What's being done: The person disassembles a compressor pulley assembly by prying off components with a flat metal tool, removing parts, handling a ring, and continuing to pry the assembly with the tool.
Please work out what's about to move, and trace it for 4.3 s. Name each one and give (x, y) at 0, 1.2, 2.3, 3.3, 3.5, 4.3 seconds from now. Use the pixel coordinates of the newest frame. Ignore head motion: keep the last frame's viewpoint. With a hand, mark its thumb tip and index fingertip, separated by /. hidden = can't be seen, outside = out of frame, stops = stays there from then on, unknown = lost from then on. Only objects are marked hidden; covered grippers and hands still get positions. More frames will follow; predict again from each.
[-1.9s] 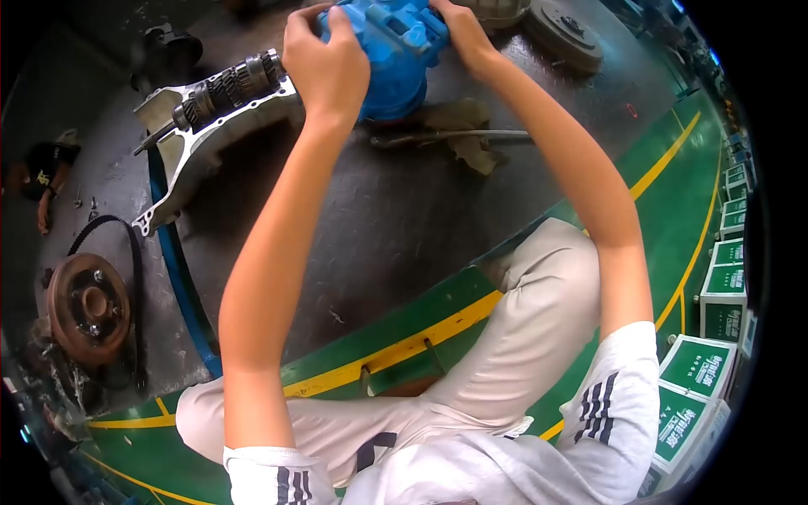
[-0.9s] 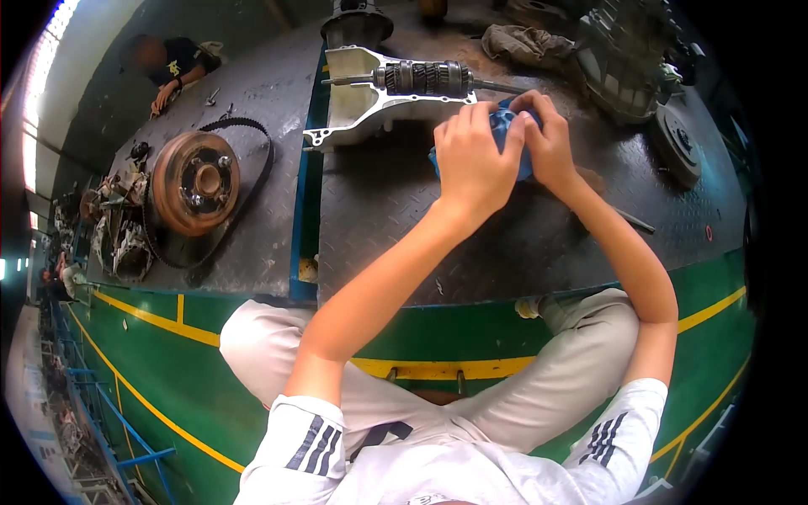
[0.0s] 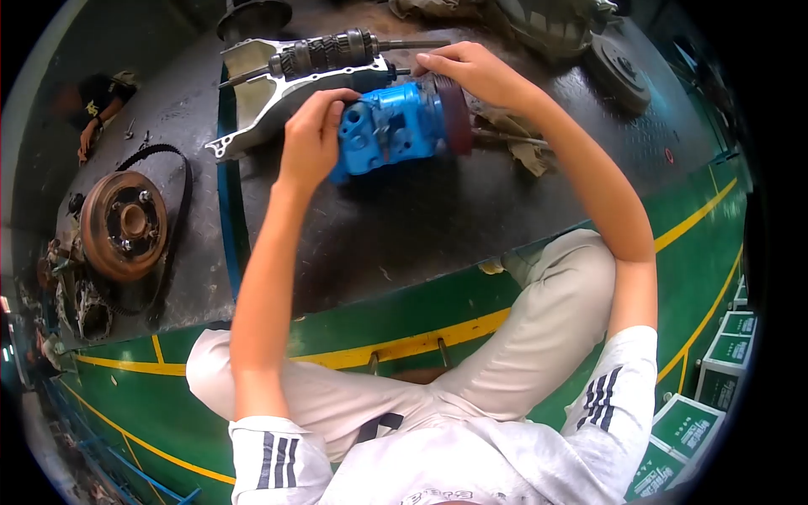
blue compressor with red pulley: (401, 124) (398, 157) (390, 208) (399, 189) (406, 188) (402, 198)
left hand: (343, 99)/(352, 95) (419, 206)/(418, 143) (354, 291)/(344, 119) (406, 270)/(341, 117) (420, 261)/(340, 121) (408, 270)/(324, 142)
right hand: (420, 61)/(421, 70) (450, 137)/(447, 136) (435, 141)/(439, 192) (549, 122)/(542, 110) (537, 136)/(536, 131) (500, 140)/(497, 136)

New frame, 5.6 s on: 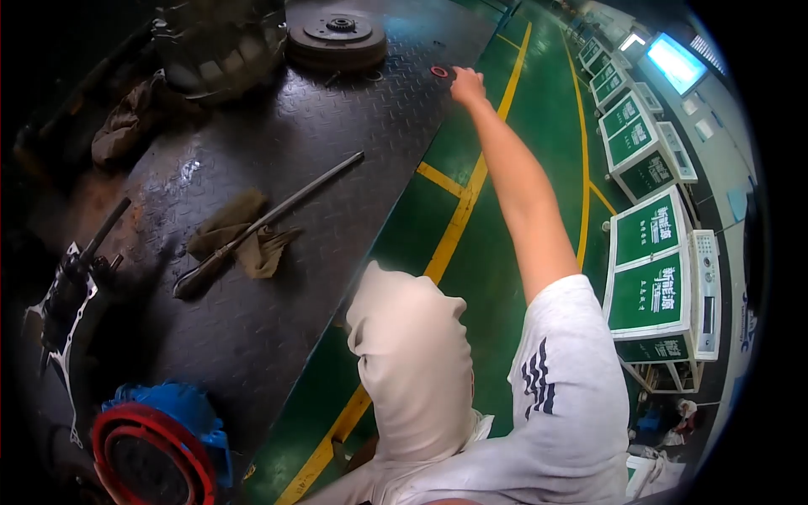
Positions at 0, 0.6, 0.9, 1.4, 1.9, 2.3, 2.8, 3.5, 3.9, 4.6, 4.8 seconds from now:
small red ring: (439, 72) (442, 77) (442, 80) (443, 109) (93, 448) (125, 501) (126, 495) (131, 489) (124, 495) (144, 504) (127, 504)
right hand: (455, 83)/(451, 68) (457, 87)/(442, 79) (459, 95)/(445, 82) (448, 105)/(442, 99) (100, 419)/(88, 402) (153, 482)/(136, 480) (170, 493)/(120, 476) (165, 481)/(121, 460) (162, 482)/(114, 464) (156, 461)/(126, 462) (148, 469)/(121, 473)

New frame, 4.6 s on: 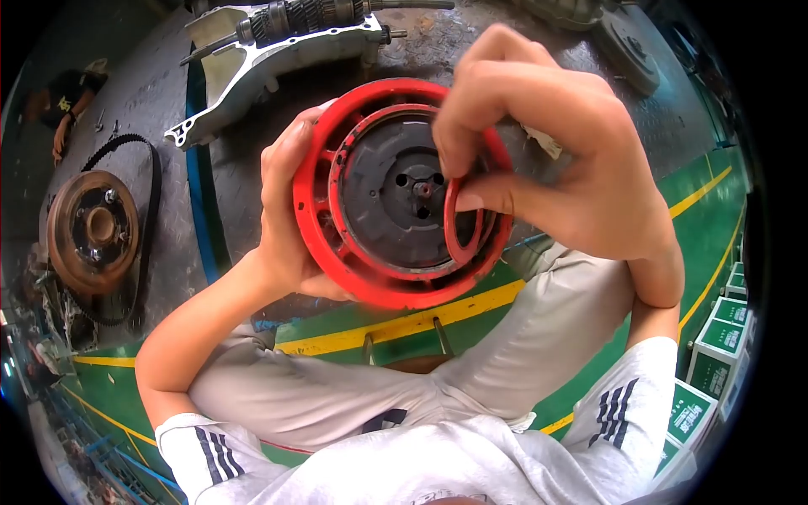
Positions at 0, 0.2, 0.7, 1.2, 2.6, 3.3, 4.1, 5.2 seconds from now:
small red ring: (463, 217) (457, 186) (432, 178) (487, 164) (585, 113) (585, 113) (585, 113) hidden
left hand: (387, 287)/(303, 118) (383, 287)/(298, 117) (380, 289)/(297, 121) (380, 293)/(304, 119) (322, 265)/(289, 112) (298, 182)/(303, 103) (375, 283)/(333, 118) (371, 284)/(325, 114)
right hand: (488, 187)/(480, 145) (504, 182)/(494, 145) (488, 162)/(466, 158) (533, 148)/(520, 139) (503, 119)/(499, 112) (506, 117)/(498, 100) (472, 115)/(478, 98) outside

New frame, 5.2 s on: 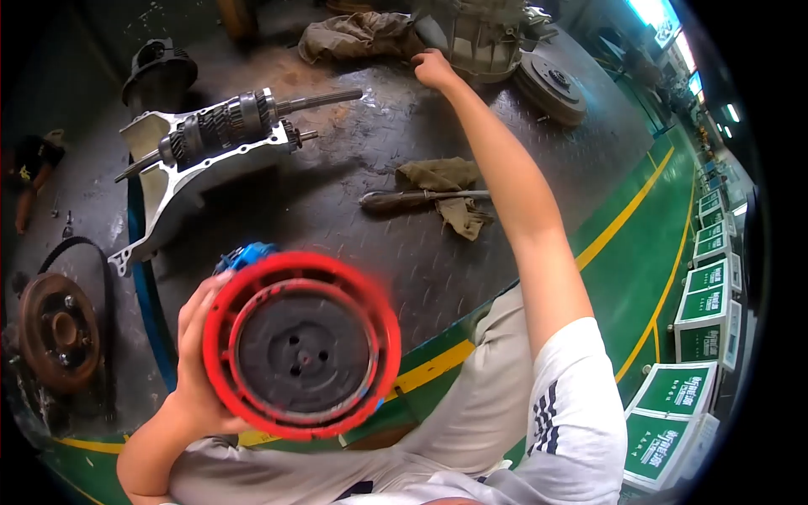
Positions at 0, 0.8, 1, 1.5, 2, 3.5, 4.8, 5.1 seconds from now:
left hand: (293, 407)/(218, 291) (280, 418)/(210, 307) (282, 408)/(214, 302) (276, 395)/(215, 299) (278, 399)/(217, 304) (268, 371)/(213, 305) (283, 409)/(217, 296) (307, 443)/(212, 302)
right hand: (418, 66)/(407, 58) (429, 55)/(422, 43) (424, 68)/(413, 54) (409, 69)/(410, 64) (422, 73)/(410, 63) (405, 70)/(408, 69) (392, 68)/(391, 64) (411, 160)/(416, 152)

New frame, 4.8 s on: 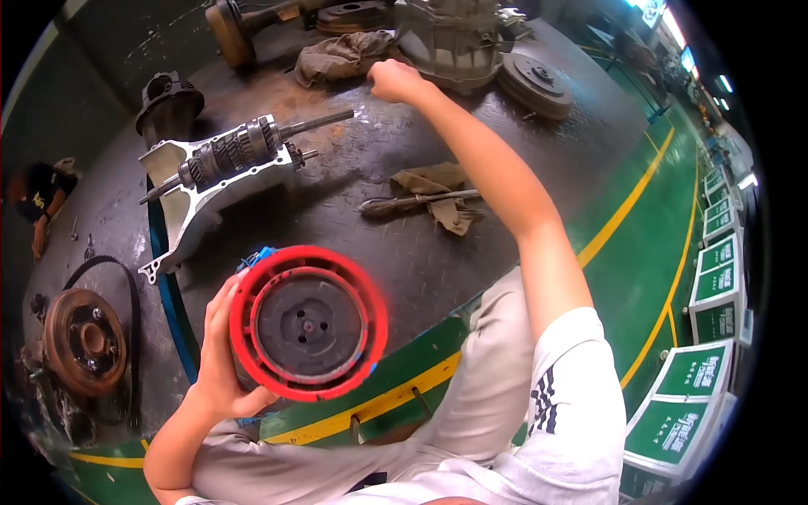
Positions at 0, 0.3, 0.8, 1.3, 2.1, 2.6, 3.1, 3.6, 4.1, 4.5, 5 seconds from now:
long flat-blade screwdriver: (437, 197) (437, 197) (440, 200) (489, 146) (502, 185) (481, 270) (465, 262) (480, 288) (461, 289) (457, 298) (476, 270)
left hand: (294, 383)/(239, 285) (315, 411)/(236, 289) (323, 393)/(250, 281) (305, 380)/(252, 270) (300, 384)/(247, 273) (306, 382)/(251, 276) (303, 377)/(254, 273) (295, 375)/(256, 276) (302, 386)/(255, 276) (296, 361)/(254, 275) (287, 341)/(254, 275)
right hand: (379, 86)/(378, 82) (397, 168)/(403, 161) (418, 206)/(409, 192) outside unknown

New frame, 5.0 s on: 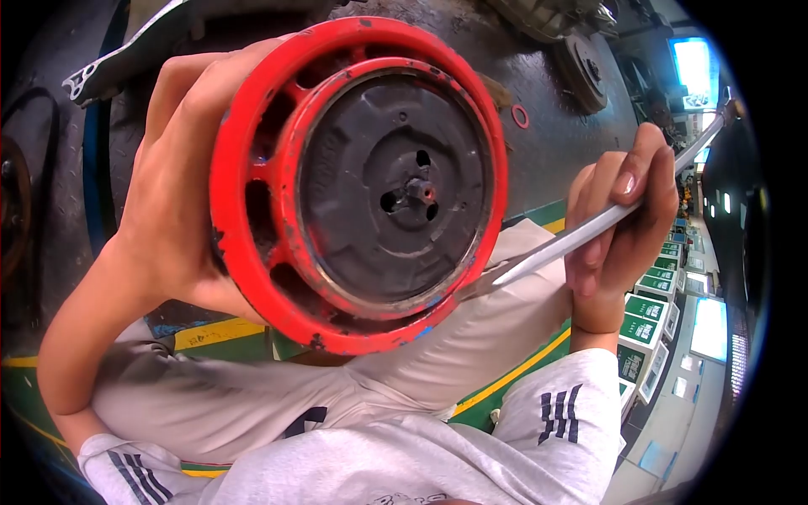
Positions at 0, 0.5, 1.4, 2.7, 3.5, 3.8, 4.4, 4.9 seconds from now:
long flat-blade screwdriver: (616, 212) (599, 208) (633, 265) (605, 333) (593, 367) (583, 357) (608, 244) (597, 283)
left hand: (282, 217)/(299, 62) (283, 238)/(289, 56) (291, 255)/(288, 63) (291, 257)/(267, 70) (304, 288)/(254, 72) (294, 277)/(245, 66) (308, 296)/(263, 55) (312, 298)/(281, 71)
right hand: (675, 143)/(631, 182) (643, 142)/(602, 193) (720, 233)/(672, 244) (669, 375)/(638, 339) (653, 415)/(611, 370) (638, 396)/(592, 353) (687, 189)/(632, 220) (693, 247)/(623, 257)

